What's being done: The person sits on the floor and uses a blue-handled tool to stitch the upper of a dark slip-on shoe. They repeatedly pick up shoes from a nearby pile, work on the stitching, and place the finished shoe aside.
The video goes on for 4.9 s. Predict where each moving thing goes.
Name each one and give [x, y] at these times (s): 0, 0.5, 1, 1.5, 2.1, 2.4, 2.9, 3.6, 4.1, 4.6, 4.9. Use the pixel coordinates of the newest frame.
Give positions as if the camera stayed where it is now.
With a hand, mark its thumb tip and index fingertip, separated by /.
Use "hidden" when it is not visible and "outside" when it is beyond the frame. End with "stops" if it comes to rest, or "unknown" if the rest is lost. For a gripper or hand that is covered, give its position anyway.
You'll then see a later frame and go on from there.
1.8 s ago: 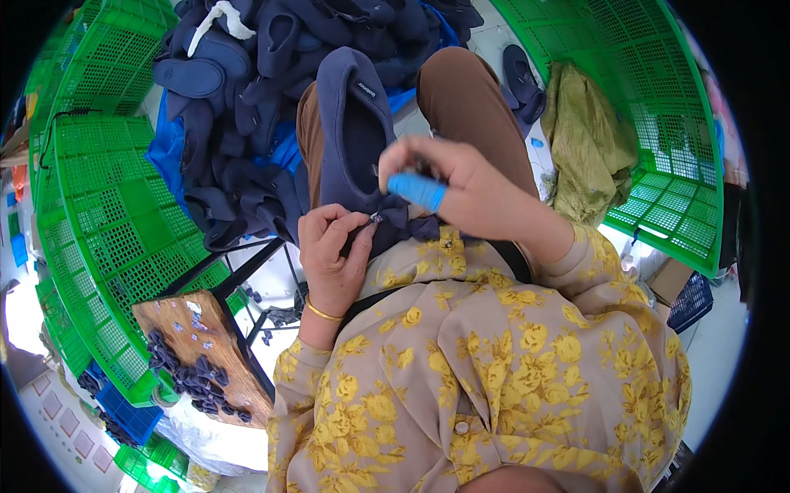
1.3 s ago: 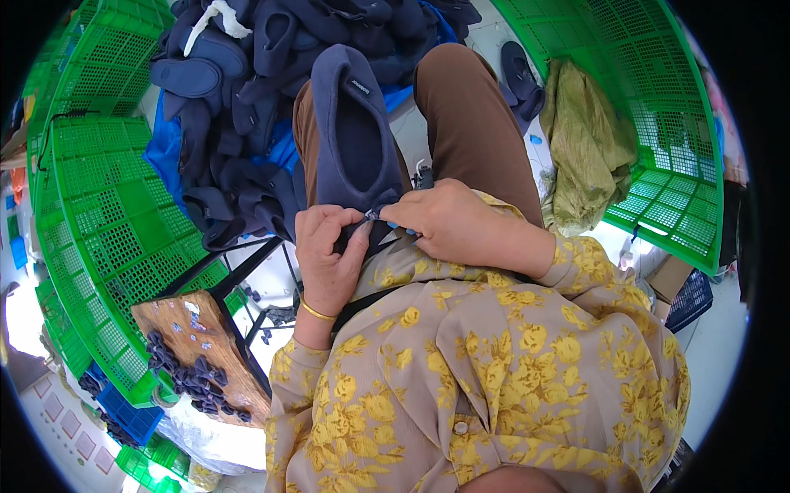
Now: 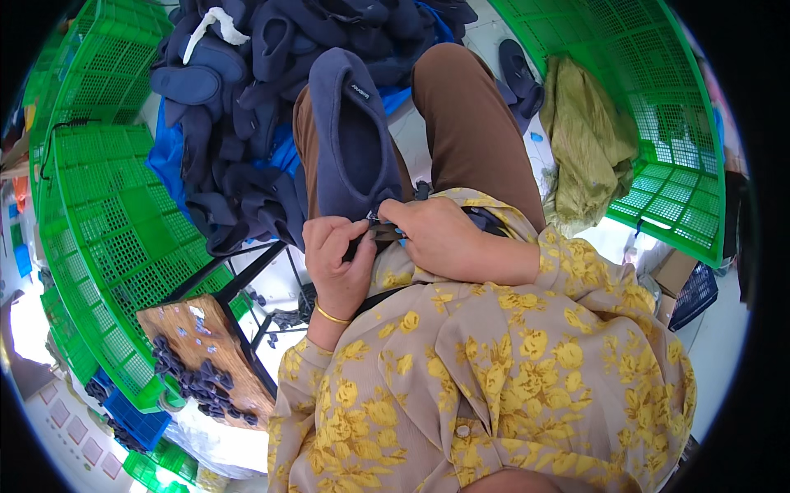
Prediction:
navy slip-on shoe with bow: [352, 138] [347, 140] [354, 137] [353, 137] [356, 136] [356, 136] [357, 129] [389, 136] [386, 146] [394, 179] [403, 179]
black thread snips: [395, 229] [393, 217] [401, 200] [377, 208] [366, 208] [379, 211] [380, 198] [441, 189] [520, 135] [489, 164] [511, 183]
left hand: [365, 236]/[363, 227] [366, 236]/[362, 224] [370, 232]/[371, 221] [368, 233]/[363, 225] [367, 235]/[349, 226] [366, 235]/[358, 224] [375, 231]/[370, 224] [358, 196]/[373, 174] [389, 172]/[379, 153] [379, 120]/[384, 108] [380, 126]/[386, 118]
right hand: [407, 235]/[395, 221] [394, 224]/[387, 212] [376, 221]/[371, 205] [388, 217]/[370, 213] [381, 218]/[372, 208] [385, 218]/[379, 215] [379, 194]/[358, 181] [409, 208]/[401, 214] [485, 142]/[475, 136] [467, 172]/[460, 172] [483, 208]/[477, 198]

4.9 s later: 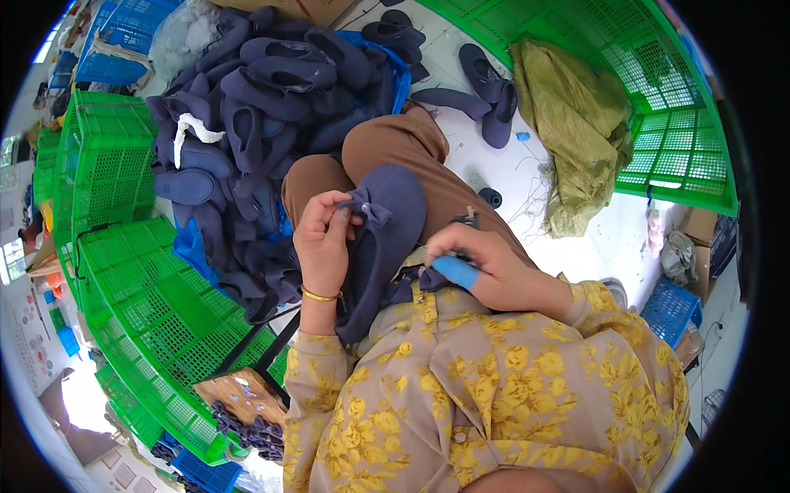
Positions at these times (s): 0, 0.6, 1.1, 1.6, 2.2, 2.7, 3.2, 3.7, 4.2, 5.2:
navy slip-on shoe with bow: [377, 246] [383, 247] [379, 245] [383, 244] [397, 241] [399, 241] [398, 239] [391, 243] stops
black thread snips: [462, 234] [618, 195] [445, 243] [453, 203] [473, 228] [521, 235] [504, 200] [439, 224] [439, 223] [426, 222]
left hand: [344, 206]/[347, 197] [354, 215]/[356, 198] [366, 197]/[366, 198] [358, 195]/[358, 199] [369, 167]/[375, 189] [379, 190]/[371, 196] [389, 217]/[387, 210] [377, 208]/[383, 203] [376, 208]/[383, 205] [379, 207]/[387, 211]
right hand: [439, 266]/[431, 258] [597, 188]/[592, 183] [426, 258]/[433, 246] [411, 227]/[449, 230] [427, 242]/[464, 248] [481, 230]/[501, 246] [497, 207]/[500, 193] [420, 234]/[420, 235] [421, 232]/[413, 229] [420, 231]/[405, 219]

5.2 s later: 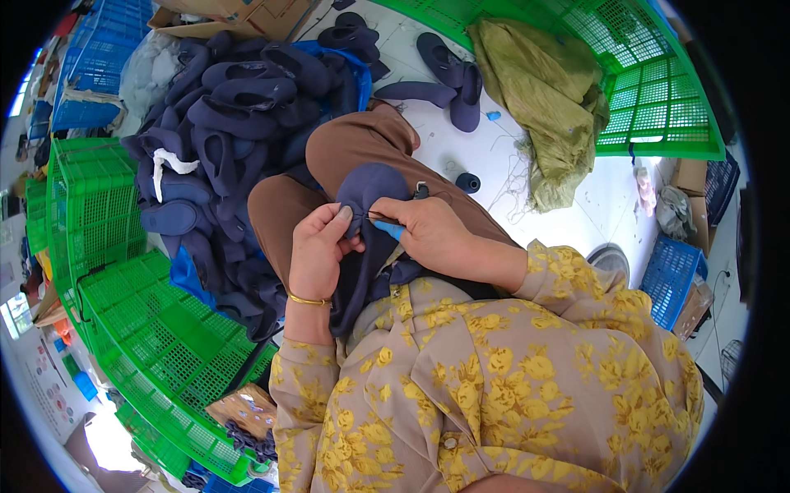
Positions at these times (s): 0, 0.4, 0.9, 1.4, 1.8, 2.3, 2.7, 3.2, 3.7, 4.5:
black thread snips: [395, 217] [392, 217] [390, 216] [391, 177] [392, 137] [620, 78] [494, 361] [417, 235] [394, 217] [495, 135]
sewing needle with thread: [369, 218] [370, 219] [370, 218] [345, 207] hidden hidden hidden hidden hidden hidden
left hand: [347, 209]/[355, 211] [346, 207]/[355, 213] [346, 206]/[355, 214] [345, 210]/[357, 208] [353, 208]/[360, 208] [347, 204]/[354, 210] [359, 205]/[349, 213] [356, 233]/[356, 232] [357, 226]/[359, 226] [360, 213]/[338, 227]
right hand: [391, 226]/[374, 217] [397, 226]/[374, 216] [401, 230]/[380, 214] [373, 220]/[361, 201] [351, 173]/[345, 168] [659, 94]/[627, 112] [540, 423]/[487, 454] [416, 262]/[383, 262] [378, 219]/[365, 213] [477, 137]/[472, 140]

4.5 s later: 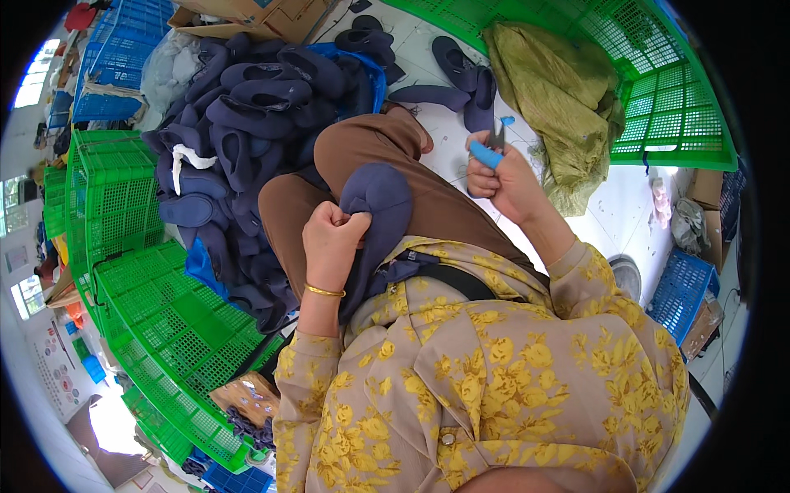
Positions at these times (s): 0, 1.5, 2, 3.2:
navy slip-on shoe with bow: [374, 240] [368, 252] [376, 227] [375, 224]
black thread snips: [496, 141] [387, 227] [420, 153] [557, 91]
left hand: [362, 214]/[341, 226] [365, 239]/[366, 238] [369, 242]/[371, 242] [356, 212]/[356, 209]
right hand: [478, 142]/[473, 146] [405, 224]/[382, 221] [399, 154]/[391, 159] [523, 102]/[508, 97]

